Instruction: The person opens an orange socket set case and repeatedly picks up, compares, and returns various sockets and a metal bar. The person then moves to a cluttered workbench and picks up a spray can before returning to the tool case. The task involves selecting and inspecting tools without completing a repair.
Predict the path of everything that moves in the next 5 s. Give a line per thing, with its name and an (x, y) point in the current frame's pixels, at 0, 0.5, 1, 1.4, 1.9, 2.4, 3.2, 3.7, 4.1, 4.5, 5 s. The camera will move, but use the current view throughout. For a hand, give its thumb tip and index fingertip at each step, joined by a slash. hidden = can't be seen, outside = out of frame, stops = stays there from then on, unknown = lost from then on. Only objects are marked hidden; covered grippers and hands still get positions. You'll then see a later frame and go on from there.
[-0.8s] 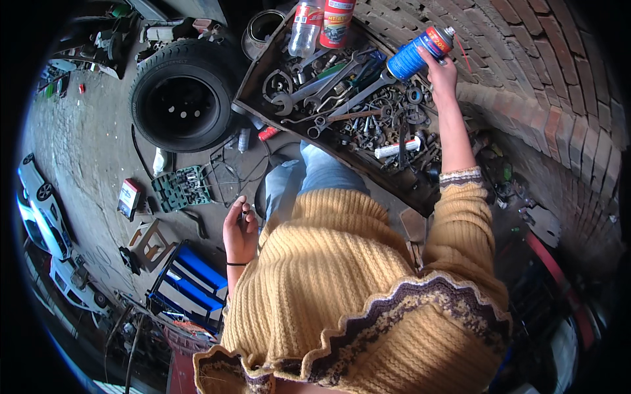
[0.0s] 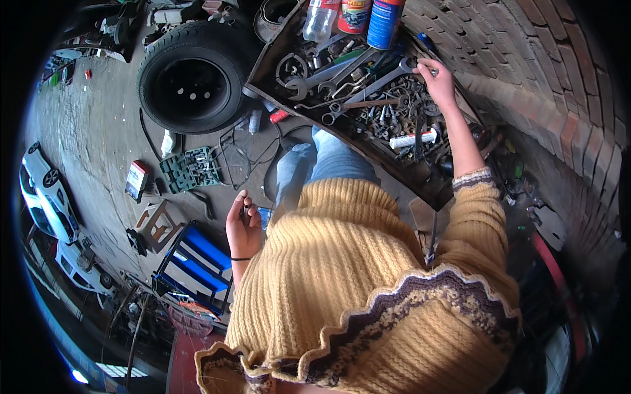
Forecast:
ratchet wrench with black handle: hidden hidden hidden hidden (418, 150) (449, 167) (434, 160) (413, 191) (257, 226) (271, 262) (270, 279)
chrome socket with extension bar: hidden hidden hidden hidden hidden (470, 117) (443, 140) (430, 155) (309, 114) (315, 158) (301, 171)
small dark metal socket: (245, 212) (249, 202) (242, 230) (243, 262) (242, 260) (246, 241) (243, 235) hidden hidden hidden hidden
left hand: (239, 197)/(244, 192) (243, 185)/(249, 182) (236, 217)/(241, 214) (235, 254)/(237, 250) (235, 252)/(238, 247) (240, 230)/(242, 225) (237, 222)/(241, 217) (243, 221)/(250, 216) (252, 239)/(255, 229) (262, 260)/(263, 254) (266, 282)/(267, 276)
right hand: (418, 65)/(417, 61) (438, 132)/(438, 133) (437, 115)/(437, 118) (410, 130)/(414, 134) (413, 141)/(418, 147) (456, 143)/(443, 140) (427, 160)/(431, 159) (406, 190)/(412, 192) (260, 231)/(265, 228) (266, 264)/(268, 255) (262, 282)/(266, 276)

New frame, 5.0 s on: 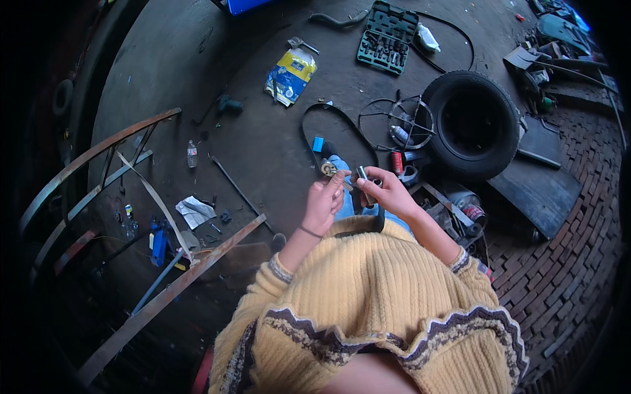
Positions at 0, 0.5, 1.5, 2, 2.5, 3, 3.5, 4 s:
ratchet wrench with black handle: (347, 186) (330, 161) outside (371, 1) (372, 59) (373, 62) (353, 46) (354, 45)
chrome socket with extension bar: (363, 180) (368, 147) (363, 101) (347, 95) (372, 42) stops
left hand: (340, 173)/(348, 178) (318, 144)/(330, 151) outside outside/(371, 2) (374, 57)/(375, 62) (373, 61)/(376, 65) (353, 43)/(356, 48) (354, 42)/(356, 47)
right hand: (359, 182)/(353, 180) (371, 115)/(349, 111) outside outside (387, 8)/(385, 11) (369, 30)/(366, 31) (360, 56)/(362, 57) (361, 54)/(365, 58)

